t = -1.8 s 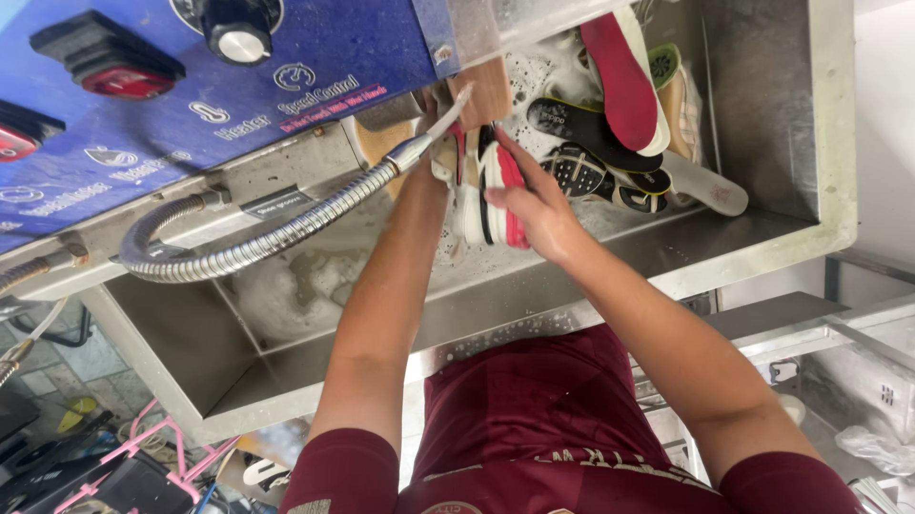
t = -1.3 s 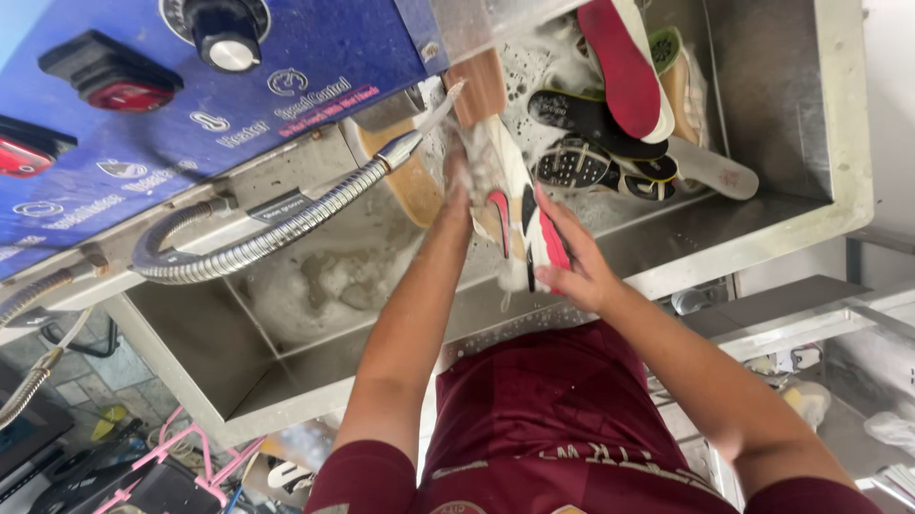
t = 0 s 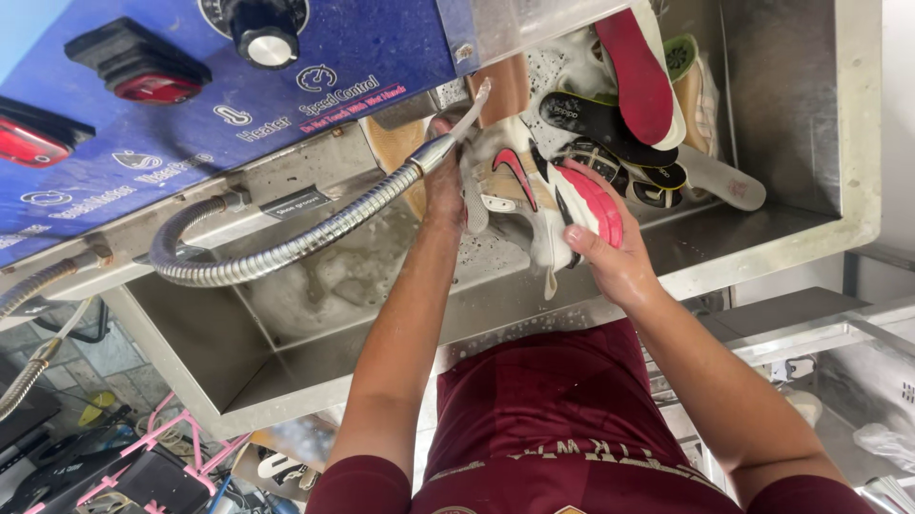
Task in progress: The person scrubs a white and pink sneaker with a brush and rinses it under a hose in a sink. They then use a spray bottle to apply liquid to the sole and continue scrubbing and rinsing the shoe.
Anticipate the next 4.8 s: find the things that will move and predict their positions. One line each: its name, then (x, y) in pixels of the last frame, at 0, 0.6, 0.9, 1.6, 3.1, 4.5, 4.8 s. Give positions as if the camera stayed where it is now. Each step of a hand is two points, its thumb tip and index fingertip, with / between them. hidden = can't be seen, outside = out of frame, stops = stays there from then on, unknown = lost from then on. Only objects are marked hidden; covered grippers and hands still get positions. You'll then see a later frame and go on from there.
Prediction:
white and pink sneaker: (536, 193) (507, 165) (496, 185) (508, 177) (766, 264) (522, 180) (523, 174)
left hand: (439, 123)/(462, 122) (404, 107)/(433, 97) (402, 131)/(430, 115) (420, 97)/(450, 83) (676, 295)/(626, 211) (563, 285)/(472, 200) (578, 259)/(497, 165)
right hand: (572, 228)/(572, 163) (513, 176)/(523, 118) (512, 250)/(524, 170) (524, 220)/(542, 146) (799, 311)/outside (552, 81)/(517, 91) (542, 69)/(498, 82)

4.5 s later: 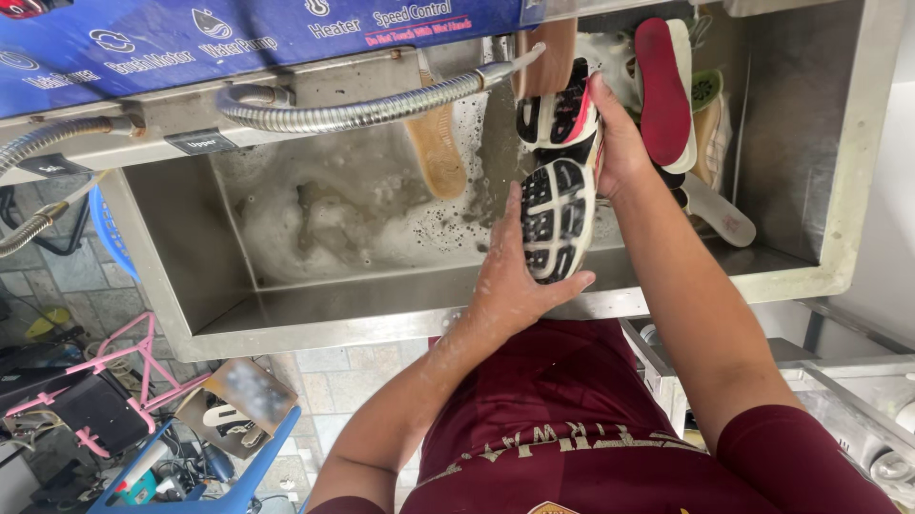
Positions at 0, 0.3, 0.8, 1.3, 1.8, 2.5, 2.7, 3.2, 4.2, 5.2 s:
white and pink sneaker: (558, 171) (564, 162) (588, 142) (601, 150) (580, 196) (609, 208) (612, 210) (652, 202) (624, 274) (388, 248)
left hand: (589, 280)/(507, 181) (614, 252)/(545, 145) (660, 217)/(566, 116) (663, 238)/(579, 130) (595, 312)/(519, 195) (521, 260)/(522, 188) (495, 189)/(515, 188) (573, 229)/(562, 183) (588, 305)/(594, 273) (298, 192)/(351, 159)
right hand: (602, 77)/(561, 85) (598, 62)/(547, 70) (594, 72)/(563, 54) (594, 71)/(553, 72) (648, 120)/(569, 120) (730, 203)/(715, 132) (711, 234)/(712, 154) (746, 228)/(754, 140) (680, 307)/(702, 234) (423, 328)/(449, 259)

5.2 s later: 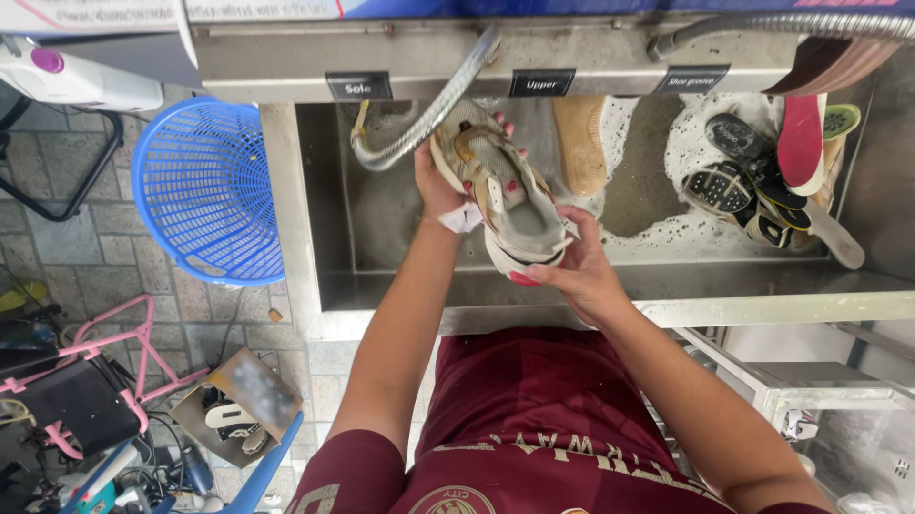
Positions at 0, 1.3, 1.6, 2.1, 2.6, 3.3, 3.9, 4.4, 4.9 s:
white and pink sneaker: (500, 193) (503, 193) (499, 156) (510, 189) (526, 205) (513, 176) (489, 196) (491, 202) (516, 198)
left hand: (418, 132)/(478, 104) (426, 138)/(481, 127) (441, 99)/(483, 95) (462, 122)/(498, 116) (450, 161)/(488, 146) (456, 207)/(455, 186) (490, 190)/(480, 155) (480, 218)/(475, 195) (493, 251)/(492, 220)
right hand: (531, 270)/(555, 211) (509, 263)/(546, 171) (484, 182)/(539, 106) (512, 250)/(561, 189) (544, 279)/(595, 235) (507, 212)/(553, 136) (534, 129)/(528, 123) (517, 150)/(511, 139) (524, 195)/(540, 145)

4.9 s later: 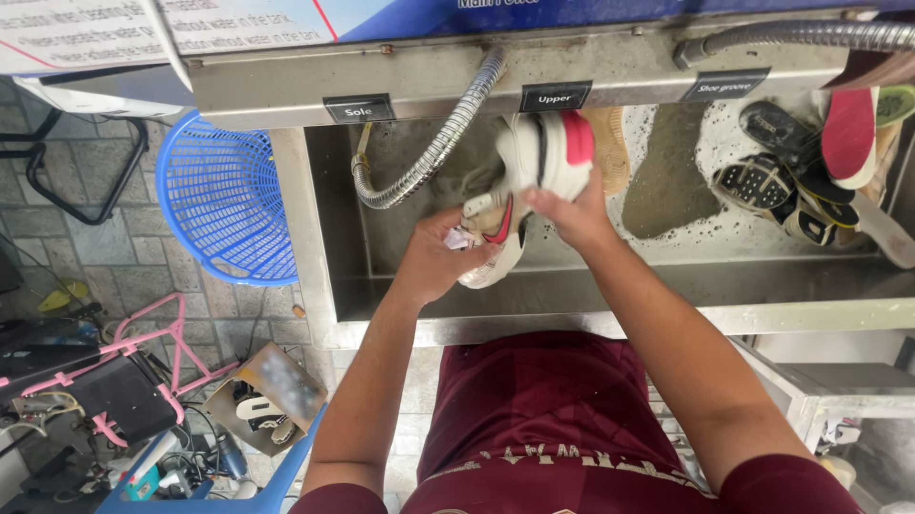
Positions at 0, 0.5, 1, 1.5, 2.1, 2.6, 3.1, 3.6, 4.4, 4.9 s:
white and pink sneaker: (522, 193) (516, 195) (519, 160) (523, 163) (523, 208) (593, 211) (624, 227) (683, 209) (717, 272) (602, 308)
left hand: (498, 249)/(497, 217) (494, 213)/(499, 194) (509, 120)/(506, 102) (513, 133)/(506, 106) (506, 239)/(508, 211) (521, 266)/(525, 238) (476, 268)/(528, 264) (545, 278)/(558, 265) (577, 218)/(579, 227) (606, 289)/(591, 282)
right hand: (530, 189)/(547, 134) (554, 191)/(574, 120) (537, 128)/(526, 95) (540, 142)/(541, 98) (530, 274)/(561, 169) (635, 252)/(670, 153) (683, 290)/(742, 194) (780, 303)/(866, 171) (791, 378)/outside (633, 373)/(733, 339)

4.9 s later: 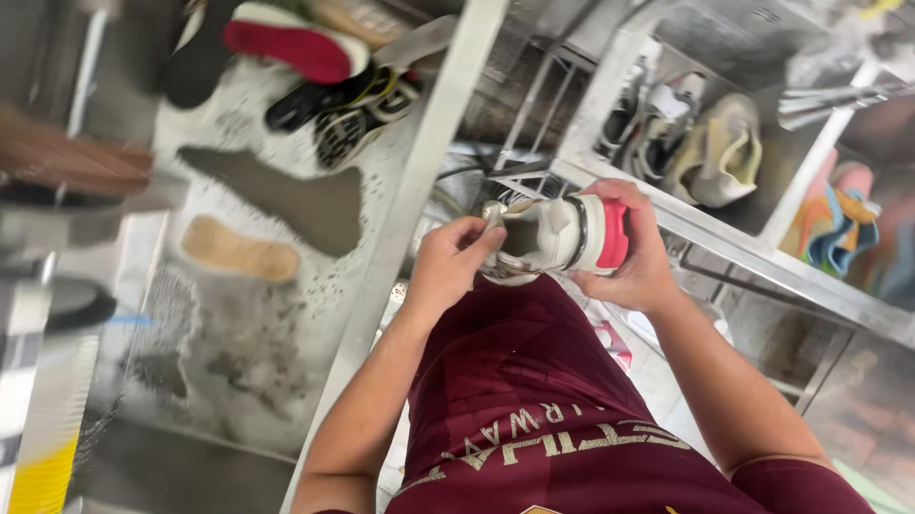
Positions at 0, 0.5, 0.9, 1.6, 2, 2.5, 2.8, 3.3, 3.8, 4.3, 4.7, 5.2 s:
white and pink sneaker: (555, 236) (665, 264) (832, 199) (888, 80) stops
white and pink sneaker: (365, 121) (365, 121) (365, 121) (365, 121) (365, 121) outside (541, 19) (534, 28) (469, 180) (451, 185) (454, 170) (446, 176)
left hand: (500, 232)/(494, 234) (616, 251)/(627, 244) (562, 179)/(571, 176) (485, 118)/(481, 115) (486, 146)/(468, 144) (528, 115)/(507, 115) (537, 99)/(516, 99) (547, 45)/(508, 29) (425, 168)/(425, 145) (411, 190)/(396, 185) (419, 213)/(406, 206) (425, 203)/(426, 186)
right hand: (569, 275)/(601, 189) (671, 296)/(734, 242) (784, 240)/(857, 246) (669, 36)/(679, 14) (638, 7)/outside (584, 41)/outside (568, 13)/(561, 24) (577, 23)/(557, 11) (497, 158)/(486, 158) (493, 160)/(476, 178) (497, 198)/(469, 153) (496, 213)/(464, 165)

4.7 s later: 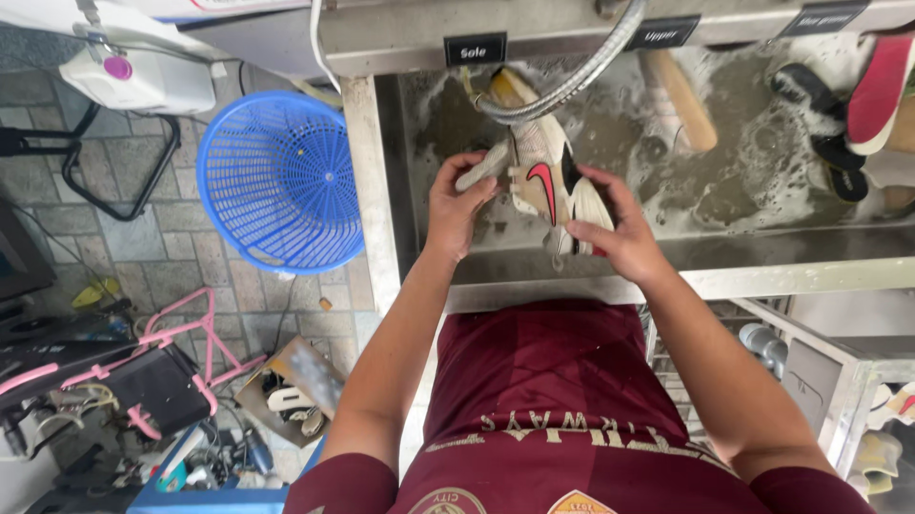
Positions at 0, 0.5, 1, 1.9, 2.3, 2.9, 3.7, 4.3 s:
white and pink sneaker: (546, 171) (522, 163) (514, 161) (472, 114) (481, 87) (465, 118) (483, 94) (479, 96)
left hand: (489, 180)/(481, 163) (494, 174)/(506, 162) (511, 191)/(500, 172) (419, 77)/(466, 74) (428, 44)/(457, 40) (435, 87)/(466, 82) (427, 111)/(457, 94) (436, 96)/(471, 87)
right hand: (570, 228)/(580, 171) (562, 239)/(577, 178) (556, 225)/(571, 169) (520, 215)/(524, 167) (500, 134)/(491, 120) (516, 209)/(524, 160) (560, 246)/(559, 179) (566, 188)/(525, 184)

